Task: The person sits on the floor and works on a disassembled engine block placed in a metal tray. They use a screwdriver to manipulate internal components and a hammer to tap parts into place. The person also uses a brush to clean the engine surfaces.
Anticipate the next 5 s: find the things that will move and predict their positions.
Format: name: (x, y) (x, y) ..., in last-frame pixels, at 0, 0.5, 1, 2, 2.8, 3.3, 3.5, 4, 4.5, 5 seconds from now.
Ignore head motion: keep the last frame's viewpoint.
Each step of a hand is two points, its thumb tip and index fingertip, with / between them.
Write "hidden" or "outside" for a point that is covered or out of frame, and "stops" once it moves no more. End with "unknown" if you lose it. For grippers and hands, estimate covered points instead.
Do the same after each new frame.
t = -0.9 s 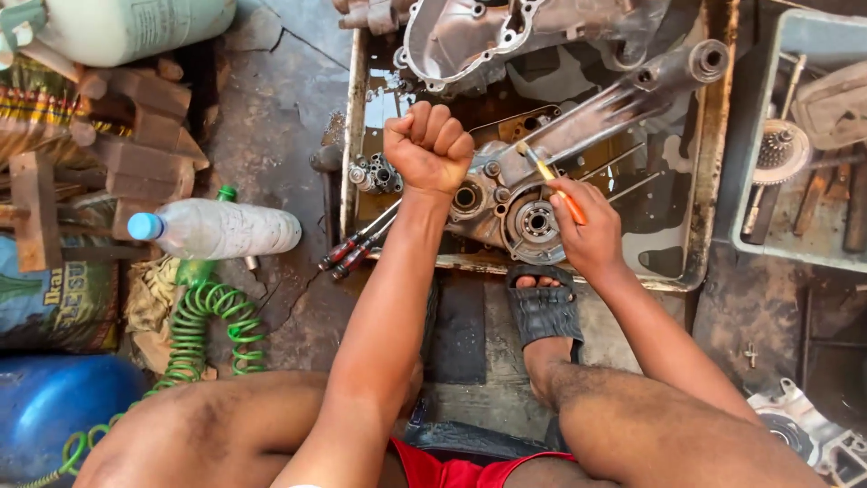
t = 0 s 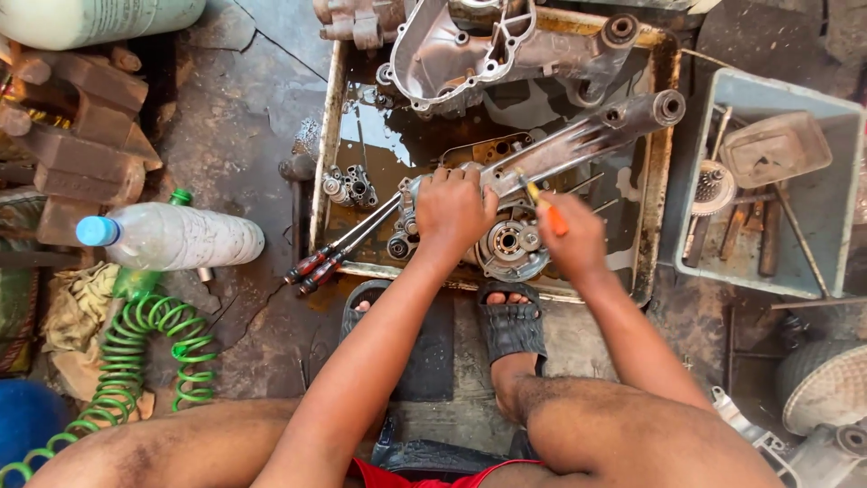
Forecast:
orange-handled paintbrush: (542, 206) (531, 211) (576, 199) (595, 181) (549, 153) (507, 130) (529, 119) (495, 132) (486, 142) (520, 119)
right hand: (536, 210)/(536, 200) (523, 217)/(518, 209) (567, 207)/(561, 199) (578, 196)/(578, 186) (548, 147)/(539, 139) (502, 144)/(500, 122) (521, 131)/(523, 108) (495, 138)/(493, 116) (483, 141)/(483, 130) (519, 130)/(517, 113)

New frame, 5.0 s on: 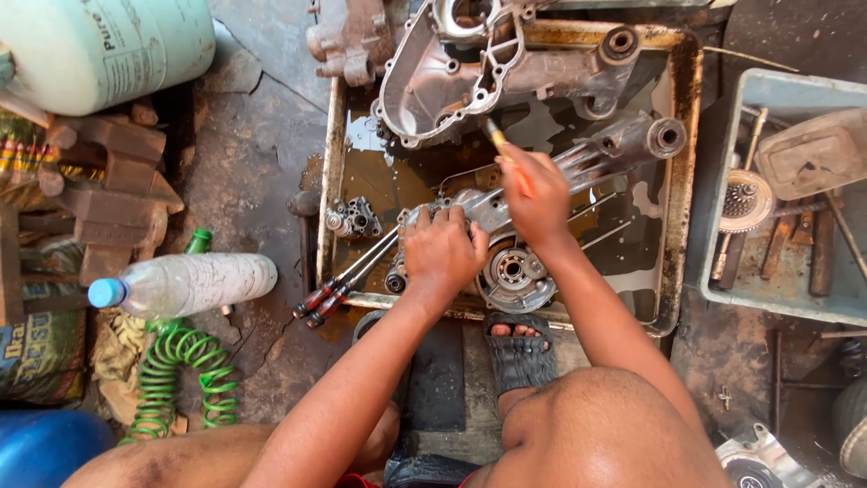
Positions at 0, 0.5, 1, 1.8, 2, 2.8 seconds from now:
orange-handled paintbrush: (507, 153) (669, 138) (632, 125) (627, 113) (663, 61) (588, 39)
right hand: (506, 164)/(503, 147) (692, 154)/(685, 137) (644, 135)/(637, 122) (646, 118)/(637, 108) (685, 51)/(666, 54) (588, 30)/(572, 34)

